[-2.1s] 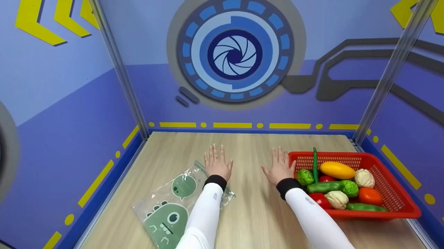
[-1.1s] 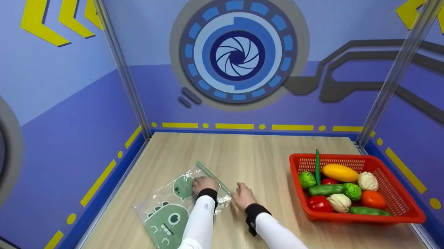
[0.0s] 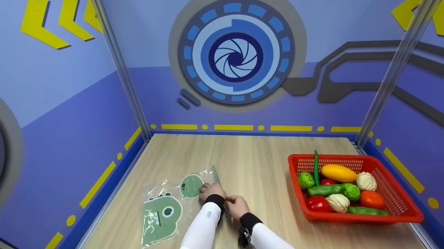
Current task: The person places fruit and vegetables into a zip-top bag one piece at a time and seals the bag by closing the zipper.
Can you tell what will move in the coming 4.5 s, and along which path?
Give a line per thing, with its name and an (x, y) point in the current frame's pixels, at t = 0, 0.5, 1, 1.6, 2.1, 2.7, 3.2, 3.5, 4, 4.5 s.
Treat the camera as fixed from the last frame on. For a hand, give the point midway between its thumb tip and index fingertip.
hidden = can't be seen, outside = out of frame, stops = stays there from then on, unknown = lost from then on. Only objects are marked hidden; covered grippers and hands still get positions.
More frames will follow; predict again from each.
clear zip-top bag with green dinosaur print: (182, 203) (191, 201) (193, 203) (191, 206) (191, 206) (193, 204) stops
red plastic basket: (351, 190) (351, 190) (351, 190) (351, 190) (351, 190) (351, 190) (351, 190) (350, 189) (340, 189) (314, 186)
thick green pepper: (324, 190) (324, 190) (324, 190) (324, 190) (324, 190) (324, 190) (324, 190) (324, 190) (326, 188) (299, 186)
long thin green chili: (316, 168) (316, 168) (316, 168) (316, 168) (316, 168) (316, 168) (316, 168) (316, 168) (307, 165) (284, 164)
yellow mango: (339, 173) (339, 173) (339, 173) (339, 173) (339, 173) (339, 173) (339, 173) (339, 173) (329, 173) (304, 171)
cream-white cabbage: (366, 182) (366, 182) (366, 182) (366, 182) (366, 182) (366, 182) (366, 182) (366, 182) (356, 181) (331, 180)
left hand: (220, 193) (230, 190) (229, 190) (218, 177) (223, 180) (225, 179) (225, 180) (225, 180) (225, 179) (225, 176)
right hand: (228, 203) (238, 191) (233, 196) (241, 199) (242, 198) (258, 188) (296, 182) (297, 186) (287, 188) (263, 186)

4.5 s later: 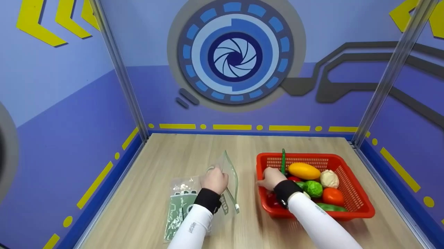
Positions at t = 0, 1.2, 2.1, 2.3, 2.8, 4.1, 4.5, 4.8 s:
red plastic basket: (313, 186) (283, 185) stops
thick green pepper: (300, 185) hidden (259, 187) (259, 187) (256, 187) (260, 163) (251, 165) (251, 168)
long thin green chili: (283, 164) (257, 164) (260, 166) stops
yellow mango: (304, 171) (277, 169) stops
cream-white cabbage: (330, 179) (299, 177) stops
right hand: (262, 186) (242, 187) (265, 174) (267, 180) (262, 190) (258, 164) (250, 165) (251, 169)

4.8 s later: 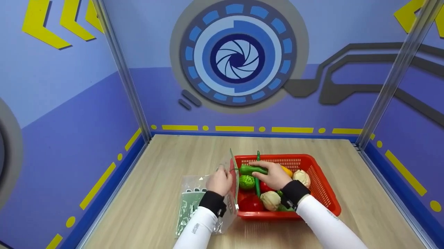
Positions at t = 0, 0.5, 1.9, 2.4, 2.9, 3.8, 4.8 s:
clear zip-top bag with green dinosaur print: (199, 199) (202, 197) (204, 183) (208, 186) stops
thick green pepper: (253, 170) (245, 181) hidden hidden hidden hidden hidden
long thin green chili: (257, 178) (257, 178) (257, 178) (257, 178) (257, 178) (257, 178) (262, 167)
left hand: (230, 175) (236, 173) (244, 171) (244, 172) (236, 168) stops
right hand: (252, 171) (242, 182) (233, 171) unknown

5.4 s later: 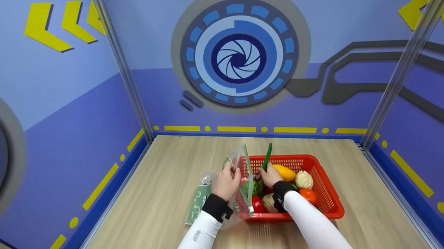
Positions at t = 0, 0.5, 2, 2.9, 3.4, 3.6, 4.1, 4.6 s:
long thin green chili: (266, 162) (276, 148) (247, 164) (242, 167) hidden hidden hidden hidden
right hand: (263, 171) (271, 151) (240, 171) (238, 175) (234, 175) (235, 172) (256, 164) (277, 164)

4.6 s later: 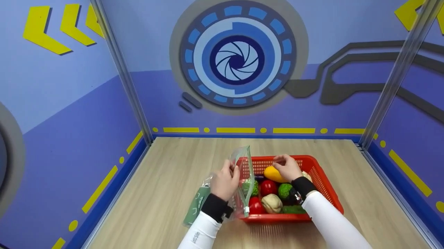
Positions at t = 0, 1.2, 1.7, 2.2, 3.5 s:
yellow mango: (276, 174) (273, 172) (273, 172) (275, 168) (250, 171)
right hand: (276, 164) (276, 174) (277, 174) (277, 170) (246, 168)

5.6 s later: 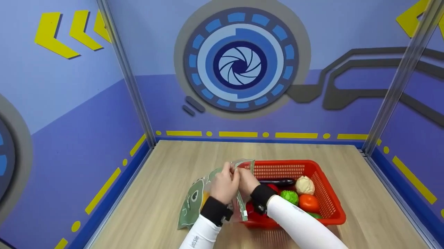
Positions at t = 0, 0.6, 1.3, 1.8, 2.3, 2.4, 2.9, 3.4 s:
cream-white cabbage: (305, 185) (305, 185) (305, 185) (301, 187) (299, 183) (299, 182) (298, 181) (301, 171)
right hand: (232, 179) (257, 165) (300, 169) (302, 178) (299, 183) (298, 184) (300, 183) (302, 171)

